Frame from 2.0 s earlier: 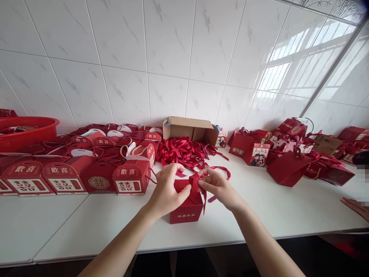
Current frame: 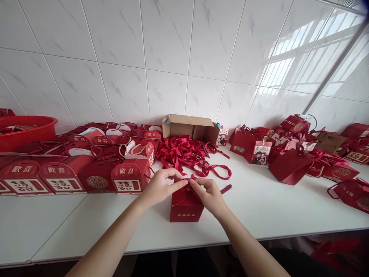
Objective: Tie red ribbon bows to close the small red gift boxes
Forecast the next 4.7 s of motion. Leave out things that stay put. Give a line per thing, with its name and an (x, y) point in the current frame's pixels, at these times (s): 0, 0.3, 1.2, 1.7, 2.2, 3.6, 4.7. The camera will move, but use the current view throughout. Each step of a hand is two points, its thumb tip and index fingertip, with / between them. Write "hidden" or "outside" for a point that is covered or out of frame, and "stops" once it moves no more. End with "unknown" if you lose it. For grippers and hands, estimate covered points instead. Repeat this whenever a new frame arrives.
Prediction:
small red gift box: (186, 204) (187, 204) (186, 205) (187, 200) (185, 202) (186, 213) (186, 213)
red satin ribbon: (189, 182) (187, 182) (188, 186) (188, 180) (191, 186) (187, 201) (187, 203)
left hand: (188, 180)/(184, 184) (187, 185)/(184, 181) (185, 185)/(186, 187) (187, 180)/(185, 178) (187, 184)/(186, 186) (182, 187)/(184, 192) (180, 201)/(179, 203)
right hand: (190, 179)/(190, 195) (188, 182)/(188, 189) (192, 187)/(189, 189) (192, 180)/(189, 191) (198, 184)/(194, 182) (202, 201)/(181, 203) (196, 205)/(181, 212)

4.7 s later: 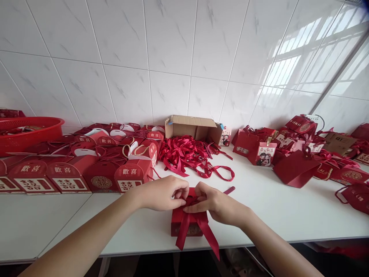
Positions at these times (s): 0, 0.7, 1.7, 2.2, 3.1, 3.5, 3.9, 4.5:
red satin ribbon: (189, 205) (191, 208) (191, 202) (192, 197) (193, 198) (193, 200) (194, 199) (198, 196)
left hand: (182, 203)/(182, 204) (191, 202)/(181, 201) (193, 196)/(180, 198) (196, 196)/(180, 196) (196, 200)/(187, 201) (196, 200)/(188, 203) (195, 201)/(189, 202) (195, 198)/(187, 202)
right hand: (199, 207)/(183, 213) (198, 210)/(185, 217) (201, 203)/(199, 200) (201, 193)/(200, 196) (199, 192)/(202, 196) (200, 191)/(203, 196) (202, 191)/(204, 195) (204, 189)/(206, 195)

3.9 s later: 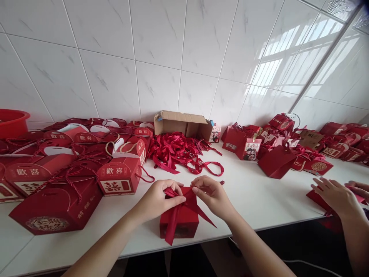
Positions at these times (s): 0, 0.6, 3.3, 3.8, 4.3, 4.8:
small red gift box: (180, 215) (182, 211) (267, 161) stops
red satin ribbon: (186, 195) (190, 192) (267, 150) stops
red gift box with cord handles: (59, 205) (59, 205) (59, 205) (59, 205) (61, 210) (165, 201)
short dark red ribbon strip: (222, 183) (222, 183) (243, 175) (202, 164) (198, 166) (192, 169)
right hand: (193, 187)/(195, 191) (196, 185)/(198, 191) (242, 183)/(244, 181) (200, 158)/(201, 155) (184, 171)/(184, 171) (180, 181)/(174, 179)

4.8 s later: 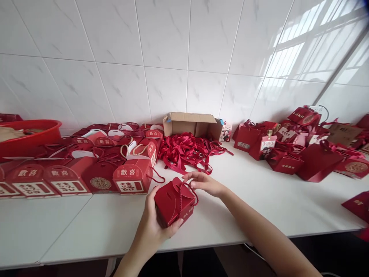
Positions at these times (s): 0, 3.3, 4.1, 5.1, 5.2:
red gift box with cord handles: (175, 202) (173, 201) (185, 213) (184, 217) (184, 217)
red satin ribbon: hidden (270, 198) (216, 216) (196, 200) (195, 199)
right hand: (189, 182)/(183, 180) (272, 175)/(273, 162) (211, 203)/(205, 212) (192, 190)/(190, 191) (194, 186)/(194, 195)

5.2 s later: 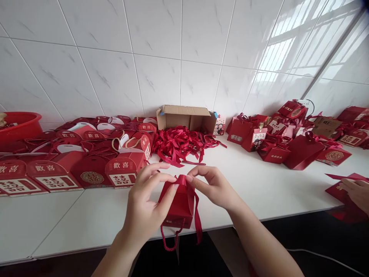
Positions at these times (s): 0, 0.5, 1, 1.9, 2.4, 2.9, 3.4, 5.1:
red gift box with cord handles: (178, 204) (178, 204) (172, 210) (176, 208) stops
red satin ribbon: (189, 187) (196, 189) (177, 200) (181, 194) (182, 196) (180, 195) (182, 194) (177, 191)
left hand: (172, 181)/(175, 182) (164, 198)/(159, 191) (159, 198)/(155, 191) (120, 202)/(113, 203) (159, 195)/(160, 214) (152, 193)/(149, 203) (150, 215)/(153, 215) (141, 137)/(148, 136)
right hand: (188, 175)/(188, 184) (264, 159)/(258, 174) (173, 193)/(176, 204) (204, 188)/(200, 187) (201, 204)/(206, 214) (204, 189)/(210, 202) (215, 183)/(214, 195) (220, 150)/(219, 153)

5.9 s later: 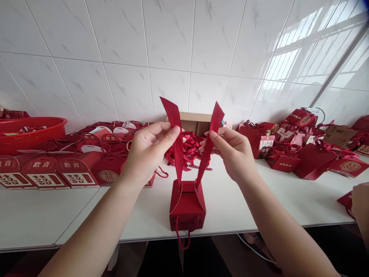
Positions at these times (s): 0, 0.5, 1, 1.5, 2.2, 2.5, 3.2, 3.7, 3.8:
red satin ribbon: (188, 186) (190, 179) (196, 145) (190, 157) (190, 157) (191, 157) (190, 187) stops
left hand: (180, 128)/(181, 132) (179, 123)/(181, 131) (200, 148)/(200, 152) (191, 148)/(188, 159) (186, 151)/(188, 154) (191, 157)/(193, 167) (134, 212)/(137, 208) (154, 185)/(149, 178) (163, 185)/(160, 173)
right hand: (211, 133)/(209, 140) (215, 131)/(211, 137) (200, 149)/(194, 150) (205, 155)/(192, 159) (205, 152)/(192, 153) (207, 151)/(193, 152) (242, 186)/(241, 181) (202, 185)/(199, 179) (203, 183)/(202, 183)

